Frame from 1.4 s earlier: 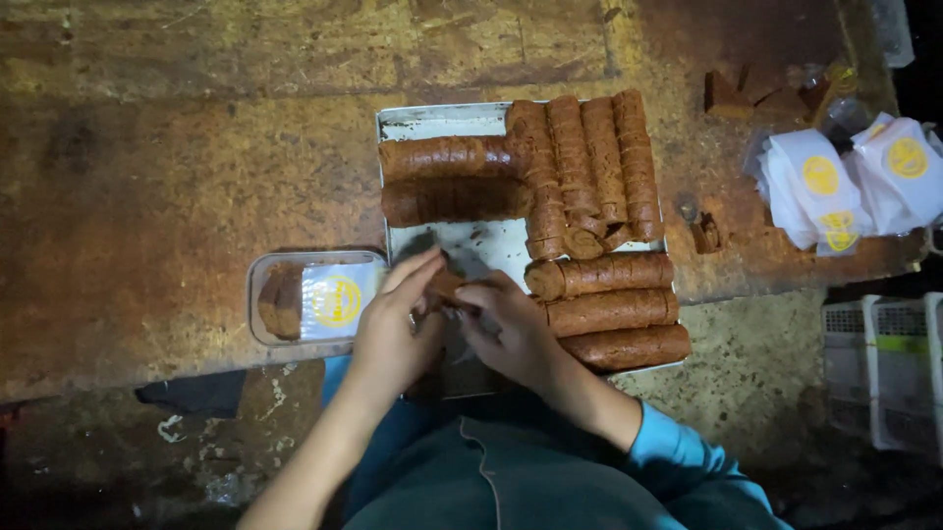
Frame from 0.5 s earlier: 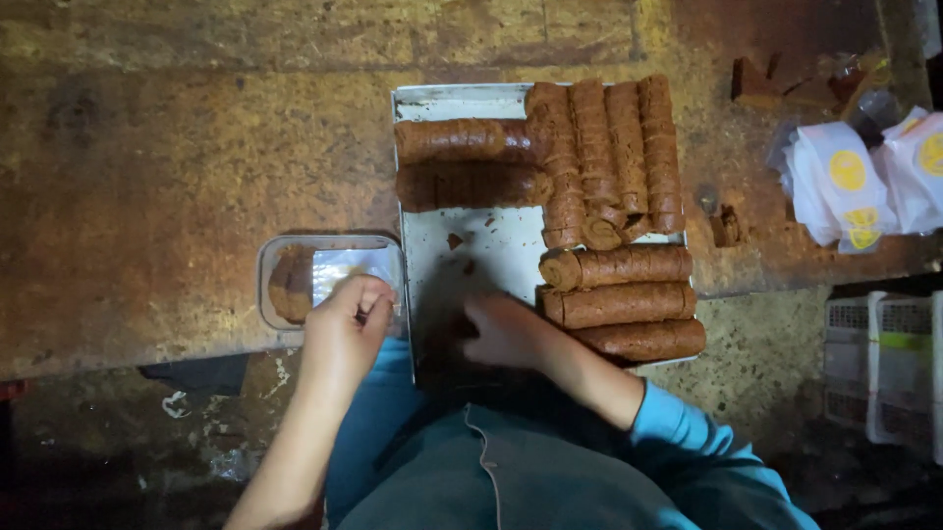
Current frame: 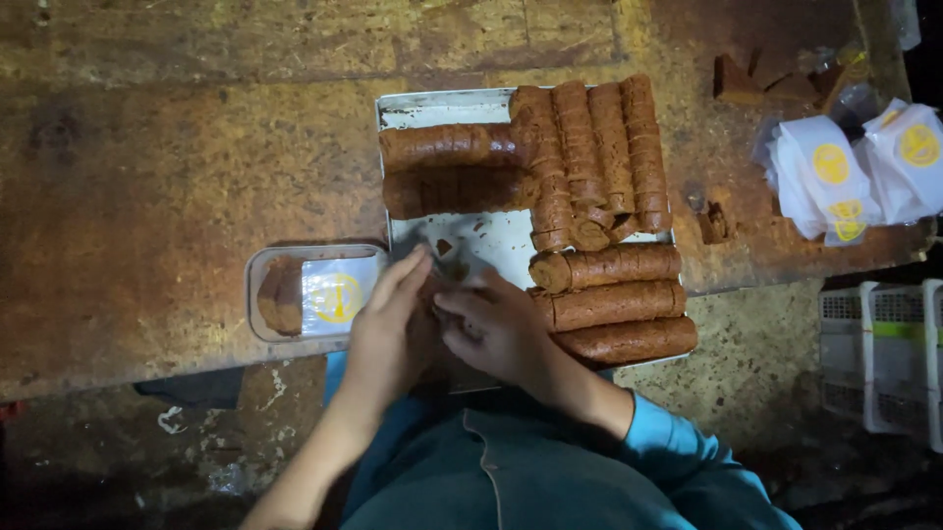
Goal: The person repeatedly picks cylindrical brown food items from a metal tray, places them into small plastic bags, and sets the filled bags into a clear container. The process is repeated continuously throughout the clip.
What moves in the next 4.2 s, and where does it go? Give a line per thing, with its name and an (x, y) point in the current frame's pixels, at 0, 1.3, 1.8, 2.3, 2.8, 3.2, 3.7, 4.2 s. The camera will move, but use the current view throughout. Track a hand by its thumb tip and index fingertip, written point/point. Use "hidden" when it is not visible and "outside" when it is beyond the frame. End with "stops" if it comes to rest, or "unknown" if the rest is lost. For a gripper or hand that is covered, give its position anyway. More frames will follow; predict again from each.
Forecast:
brown cake slice: hidden (468, 272) (451, 297) hidden hidden hidden hidden hidden
brown cake slice: hidden hidden hidden hidden (497, 320) (452, 298) hidden hidden
small plastic bag with yellow logo: (339, 297) (421, 264) (454, 282) hidden hidden hidden hidden hidden
small plastic bag with yellow logo: hidden (338, 295) (338, 295) (338, 295) (337, 282) (419, 271) hidden hidden
left hand: (420, 311)/(437, 264) (417, 314)/(425, 271) (444, 309)/(449, 267) (431, 330)/(446, 297) (381, 307)/(382, 299) (435, 315)/(451, 275) (463, 332)/(475, 312) (374, 293)/(376, 293)
right hand: (446, 319)/(426, 297) (474, 290)/(495, 250) (463, 315)/(453, 293) (517, 291)/(479, 268) (491, 317)/(503, 292) (466, 324)/(468, 299) (512, 303)/(487, 285) (515, 376)/(494, 343)

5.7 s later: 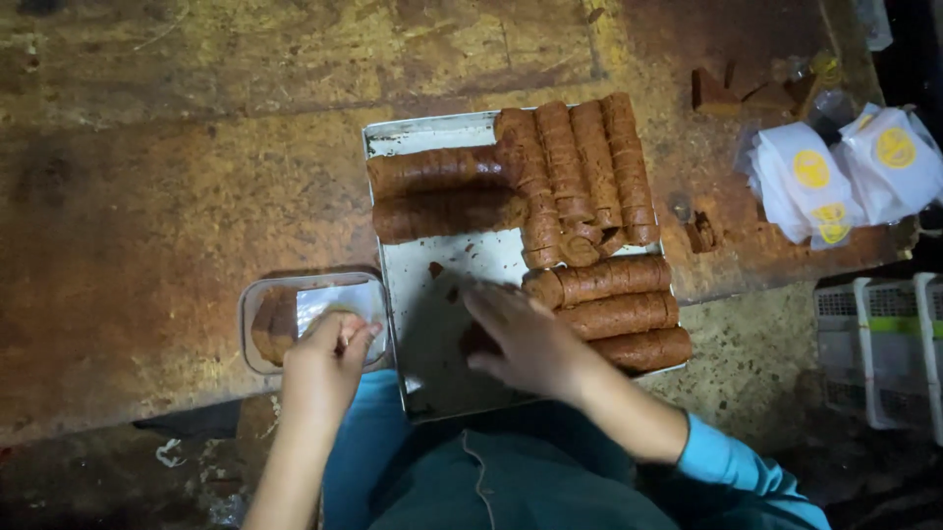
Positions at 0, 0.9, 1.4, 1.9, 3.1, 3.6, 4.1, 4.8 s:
sliced brown cake roll: (637, 350) (637, 350) (637, 350) (637, 350) (637, 350) (637, 350) (637, 350) (602, 360)
brown cake slice: (477, 339) (437, 291) (420, 316) (442, 315) hidden (454, 325) hidden hidden
small plastic bag with yellow logo: (334, 309) (390, 294) (355, 292) (389, 311) (451, 277) (454, 284) hidden hidden
small plastic bag with yellow logo: hidden hidden hidden hidden (333, 328) (333, 328) (333, 328) (333, 308)
left hand: (377, 328)/(366, 331) (406, 351)/(403, 297) (373, 342)/(376, 296) (376, 359)/(395, 301) (481, 364)/(495, 324) (443, 315)/(454, 301) (424, 347)/(425, 317) (364, 330)/(369, 325)
right hand: (476, 359)/(470, 304) (467, 341)/(454, 295) (422, 343)/(429, 304) (444, 330)/(438, 292) (478, 313)/(469, 297) (443, 348)/(457, 339) (520, 341)/(493, 338) (634, 363)/(688, 315)

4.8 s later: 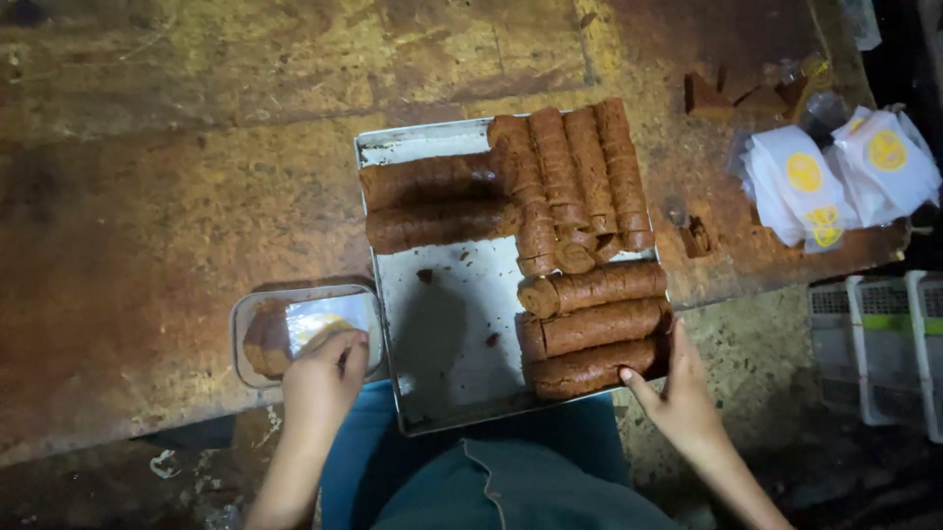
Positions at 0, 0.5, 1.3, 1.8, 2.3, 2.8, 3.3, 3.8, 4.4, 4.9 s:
sliced brown cake roll: (598, 368) (462, 394) hidden hidden hidden (454, 418) stops
brown cake slice: hidden hidden (484, 352) (463, 342) (464, 345) hidden hidden hidden hidden hidden
brown cake slice: (530, 337) (530, 337) (530, 337) (530, 337) (530, 337) (530, 337) (519, 299) (463, 342) hidden hidden
brown cake slice: hidden hidden hidden hidden hidden (476, 346) (476, 346) (476, 343) (476, 341) (441, 344)
small plastic bag with yellow logo: (326, 322) (320, 328) (438, 317) (450, 334) (468, 312) hidden hidden hidden hidden hidden
small plastic bag with yellow logo: hidden hidden (324, 340) (324, 340) (324, 340) (322, 328) (406, 320) (442, 312) hidden hidden
small plastic bag with yellow logo: hidden hidden hidden hidden hidden hidden (317, 341) (317, 341) (316, 329) (431, 307)
left hand: (358, 342)/(362, 337) (356, 337)/(361, 336) (455, 359)/(470, 318) (443, 356)/(451, 304) (454, 352)/(453, 297) (376, 338)/(367, 333) (380, 355)/(394, 321) (447, 378)/(464, 338) (360, 348)/(360, 345) (422, 349)/(428, 305)
right hand: (630, 370)/(683, 320) (556, 393)/(536, 348) (472, 369)/(472, 343) (450, 359)/(455, 329) (460, 351)/(468, 336) (539, 273)/(537, 238) (507, 314)/(515, 275) (465, 351)/(443, 297) (476, 360)/(471, 311) (448, 357)/(430, 322)

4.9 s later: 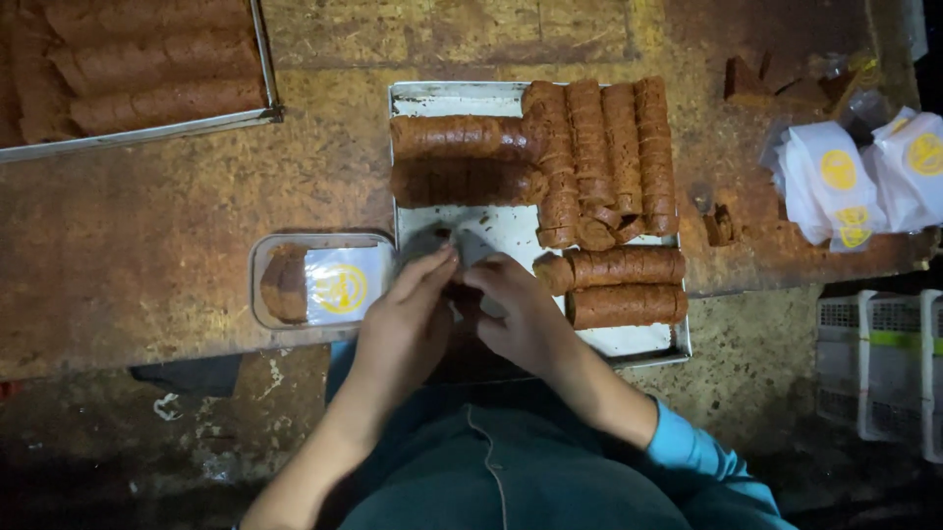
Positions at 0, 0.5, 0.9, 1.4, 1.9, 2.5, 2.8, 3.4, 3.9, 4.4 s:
brown cake slice: hidden hidden (432, 310) (472, 299) (454, 301) hidden hidden hidden hidden hidden
small plastic bag with yellow logo: (343, 286) (346, 269) (335, 268) (424, 262) (453, 268) hidden hidden hidden hidden hidden
small plastic bag with yellow logo: hidden hidden hidden (340, 285) (340, 285) (340, 285) (341, 270) (406, 256) (428, 254) hidden
left hand: (444, 303)/(455, 258) (385, 297)/(374, 296) (378, 302)/(379, 295) (417, 313)/(425, 260) (434, 303)/(445, 262) (425, 319)/(428, 297) (379, 297)/(379, 292) (416, 306)/(436, 255) (441, 329)/(455, 296) (377, 300)/(374, 293)
right hand: (469, 313)/(456, 276) (495, 240)/(510, 191) (419, 339)/(427, 293) (458, 317)/(462, 269) (461, 321)/(431, 270) (501, 272)/(471, 251) (459, 287)/(449, 232) (438, 289)/(461, 264) (495, 285)/(476, 270) (452, 297)/(422, 247)

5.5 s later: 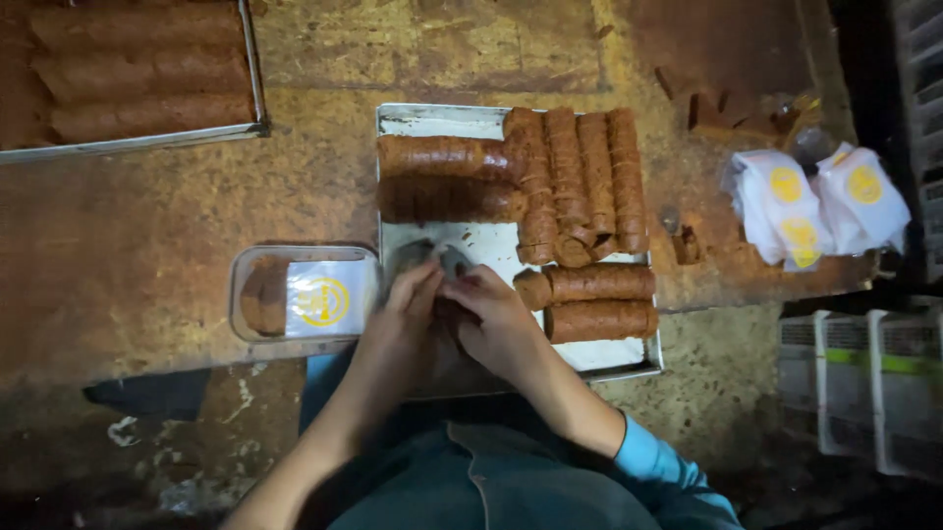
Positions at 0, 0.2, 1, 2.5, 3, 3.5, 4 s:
brown cake slice: (446, 302) (471, 295) hidden hidden hidden hidden hidden
brown cake slice: hidden hidden hidden (447, 262) (458, 295) hidden hidden
small plastic bag with yellow logo: (324, 299) (324, 299) (375, 302) hidden hidden hidden hidden
small plastic bag with yellow logo: hidden hidden hidden (299, 289) (428, 284) (417, 160) hidden
left hand: (441, 322)/(438, 264) (454, 320)/(468, 290) (382, 284)/(371, 283) (335, 324)/(353, 300) (415, 333)/(434, 293) (368, 338)/(373, 322) (357, 330)/(363, 326)
right hand: (454, 316)/(431, 281) (466, 312)/(451, 247) (533, 296)/(505, 293) (445, 283)/(445, 260) (442, 330)/(432, 268) (503, 263)/(493, 215) (471, 353)/(457, 311)

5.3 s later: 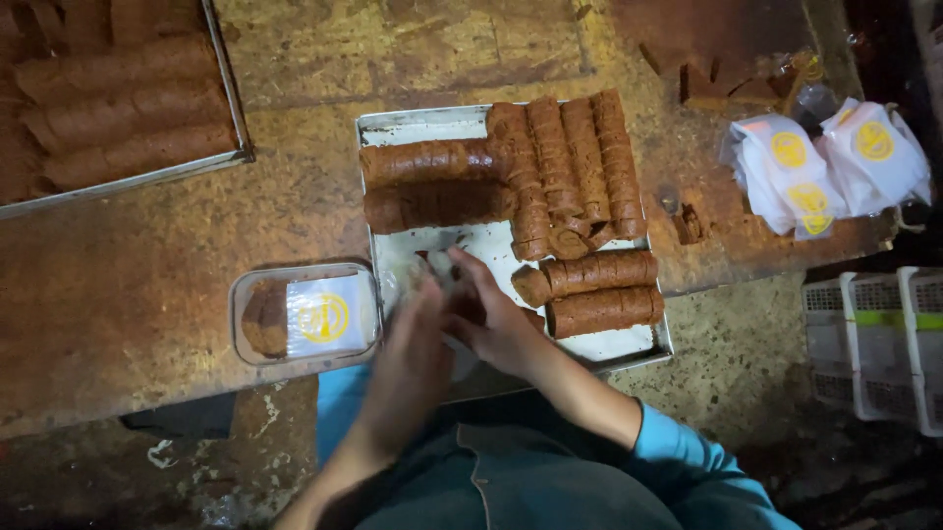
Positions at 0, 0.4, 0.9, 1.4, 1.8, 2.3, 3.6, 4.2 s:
brown cake slice: hidden (492, 315) (475, 291) (465, 319) (399, 192) hidden hidden hidden
brown cake slice: hidden hidden hidden hidden (526, 338) hidden hidden (495, 329)
small plastic bag with yellow logo: (324, 317) (323, 307) (375, 308) (435, 294) (424, 188) hidden hidden hidden
left hand: (446, 344)/(449, 299) (367, 339)/(356, 328) (370, 342)/(381, 304) (435, 357)/(458, 312) (377, 341)/(371, 314) (347, 346)/(349, 343) (414, 357)/(422, 340) (345, 336)/(354, 326)
right hand: (445, 326)/(444, 257) (494, 281)/(476, 226) (449, 318)/(463, 262) (446, 348)/(441, 290) (544, 252)/(557, 214) (490, 333)/(478, 290) (470, 307)/(436, 285) (512, 372)/(508, 334)

